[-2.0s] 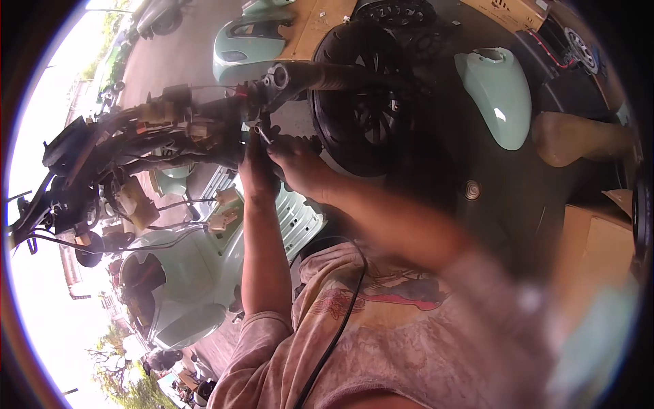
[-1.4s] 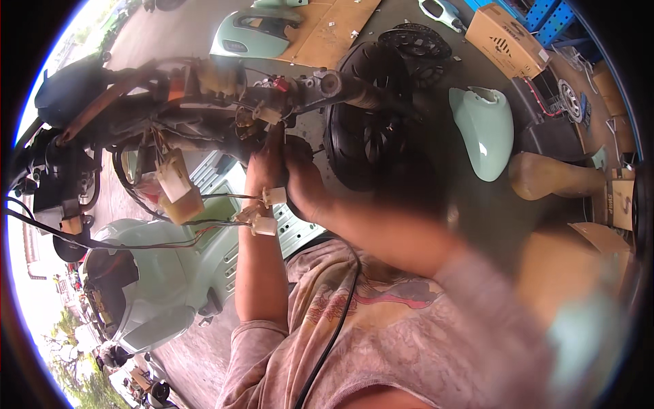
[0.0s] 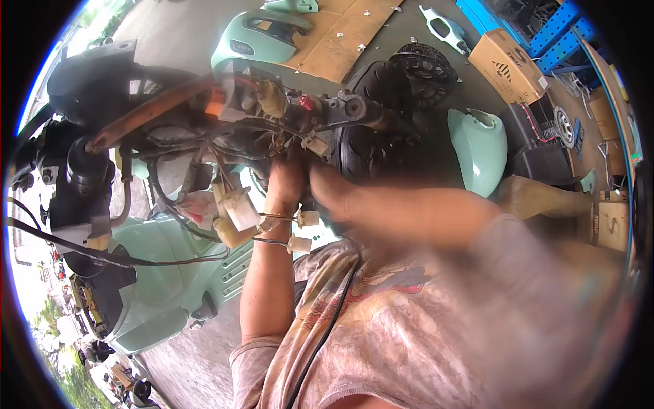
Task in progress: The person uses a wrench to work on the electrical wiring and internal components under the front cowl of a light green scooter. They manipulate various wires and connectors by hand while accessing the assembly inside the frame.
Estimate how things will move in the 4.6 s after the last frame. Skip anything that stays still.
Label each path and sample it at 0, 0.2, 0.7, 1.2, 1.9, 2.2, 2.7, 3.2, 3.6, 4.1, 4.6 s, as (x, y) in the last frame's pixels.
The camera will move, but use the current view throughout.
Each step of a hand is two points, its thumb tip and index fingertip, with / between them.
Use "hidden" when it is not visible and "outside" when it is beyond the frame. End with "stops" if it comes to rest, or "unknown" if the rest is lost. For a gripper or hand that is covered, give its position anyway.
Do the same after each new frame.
left hand: (301, 159)/(300, 145) (302, 161)/(303, 149) (318, 173)/(304, 154) (287, 171)/(288, 158) (296, 154)/(291, 146) (292, 141)/(282, 137) (296, 163)/(292, 151) (299, 166)/(306, 165) (289, 159)/(294, 156) (286, 147)/(285, 139) (338, 168)/(332, 161)
right hand: (301, 162)/(287, 171) (306, 169)/(293, 176) (302, 160)/(310, 174) (283, 180)/(277, 188) (285, 166)/(272, 163) (282, 167)/(273, 166) (299, 166)/(285, 172) (300, 176)/(294, 187) (287, 167)/(277, 172) (283, 167)/(272, 170) (311, 164)/(312, 177)

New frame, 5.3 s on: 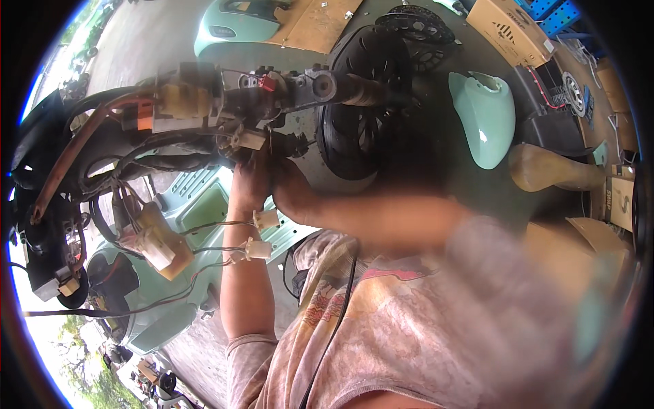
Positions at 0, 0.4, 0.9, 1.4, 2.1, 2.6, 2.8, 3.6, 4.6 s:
left hand: (266, 158)/(269, 137) (265, 139)/(272, 139) (317, 146)/(307, 134) (269, 145)/(269, 126) (294, 120)/(295, 121) (273, 162)/(266, 141) (276, 160)/(272, 141) (277, 168)/(278, 138) (277, 169)/(273, 141)
right hand: (264, 169)/(257, 166) (268, 162)/(257, 170) (286, 150)/(287, 166) (265, 158)/(256, 164) (286, 147)/(289, 159) (259, 165)/(252, 162) (259, 171)/(251, 162) (286, 159)/(280, 172) (279, 167)/(271, 176)

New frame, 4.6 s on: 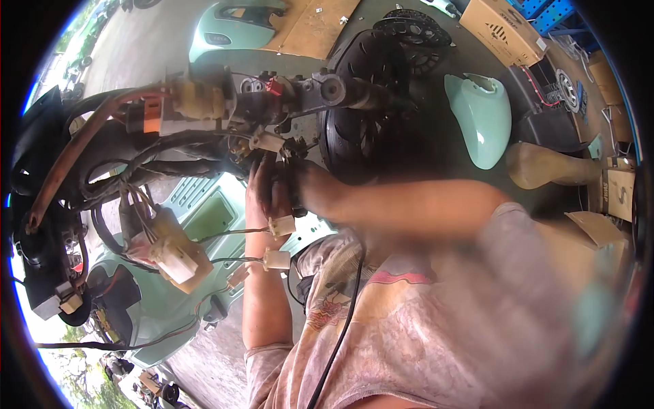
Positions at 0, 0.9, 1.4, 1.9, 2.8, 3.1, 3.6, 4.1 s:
silver combination wrench: hidden (283, 163) (269, 167) (256, 170) (280, 165) (276, 194) (317, 161) (331, 158)
left hand: (277, 180)/(273, 151) (279, 186)/(277, 156) (265, 173)/(271, 141) (261, 172)/(266, 143) (257, 174)/(264, 149) (264, 160)/(282, 144) (266, 141)/(291, 129) (288, 151)/(285, 147)
right hand: (279, 178)/(271, 187) (286, 182)/(280, 191) (260, 165)/(250, 167) (254, 165)/(247, 169) (275, 176)/(266, 161) (290, 212)/(281, 197) (332, 182)/(317, 154) (350, 170)/(345, 155)

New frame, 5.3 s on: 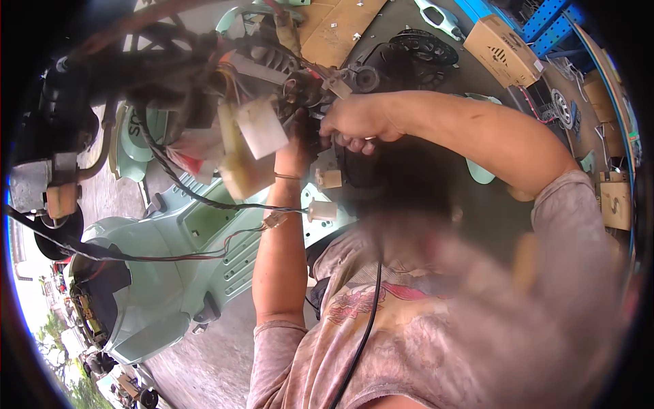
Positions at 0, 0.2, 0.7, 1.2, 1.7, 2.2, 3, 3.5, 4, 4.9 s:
silver combination wrench: (323, 119) (345, 171) (354, 130) (354, 124) (330, 123) (332, 127) (336, 134) (333, 118) (327, 124) (316, 135)
left hand: (322, 129)/(314, 119) (253, 158)/(251, 150) (318, 149)/(310, 116) (316, 143)/(308, 113) (308, 131)/(312, 127) (318, 126)/(321, 126) (309, 123)/(317, 128) (310, 136)/(307, 109) (314, 139)/(309, 117) (294, 128)/(301, 130)
right hand: (327, 136)/(333, 147) (345, 181)/(350, 188) (336, 127)/(335, 144) (347, 119)/(346, 134) (331, 130)/(326, 140) (331, 134)/(338, 144) (338, 135)/(338, 149) (341, 126)/(340, 130) (327, 130)/(328, 145) (315, 141)/(310, 143)

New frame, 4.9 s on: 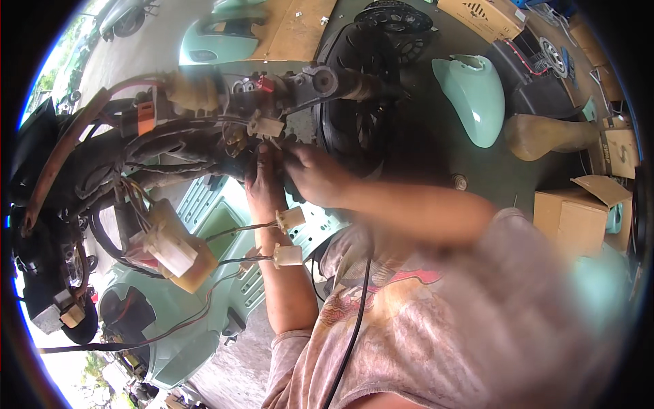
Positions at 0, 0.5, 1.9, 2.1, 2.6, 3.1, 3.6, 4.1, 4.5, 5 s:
silver combination wrench: (282, 149) (307, 139) (335, 106) (317, 120) hidden hidden hidden (350, 83) (358, 71) (332, 98)
left hand: (261, 146)/(272, 143) (290, 135)/(272, 123) (310, 107)/(303, 94) (310, 141)/(302, 125) (260, 86)/(249, 73) (259, 66)/(245, 49) (253, 55)/(251, 58) (256, 55)/(255, 57) (256, 60)/(257, 64) (252, 59)/(245, 60)
right hand: (282, 157)/(279, 158) (281, 137)/(293, 152) (318, 102)/(323, 117) (306, 116)/(305, 118) (321, 117)/(321, 113) (343, 78)/(360, 81) (346, 90)/(348, 100) (343, 82)/(361, 101) (347, 76)/(378, 85) (329, 95)/(321, 112)

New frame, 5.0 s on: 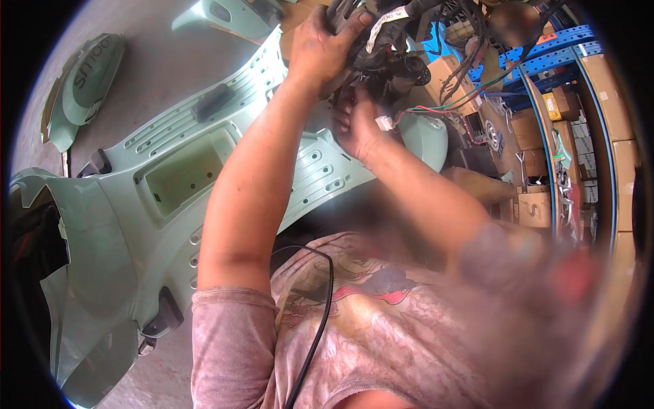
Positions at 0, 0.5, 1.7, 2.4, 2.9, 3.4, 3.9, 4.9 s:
silver combination wrench: (362, 88) (393, 90) (378, 89) (392, 86) (387, 79) (378, 88) (368, 99) (384, 86)
left hand: (372, 19)/(331, 16) (373, 13)/(335, 11) (381, 34)/(337, 17) (372, 26)/(336, 16) (378, 23)/(336, 10) (382, 32)/(331, 4) stops
right hand: (359, 85)/(347, 94) (393, 86)/(398, 102) (379, 83)/(388, 103) (396, 84)/(395, 102) (387, 75)/(406, 92) (388, 83)/(404, 98) (376, 80)/(369, 101) (380, 78)/(398, 98)

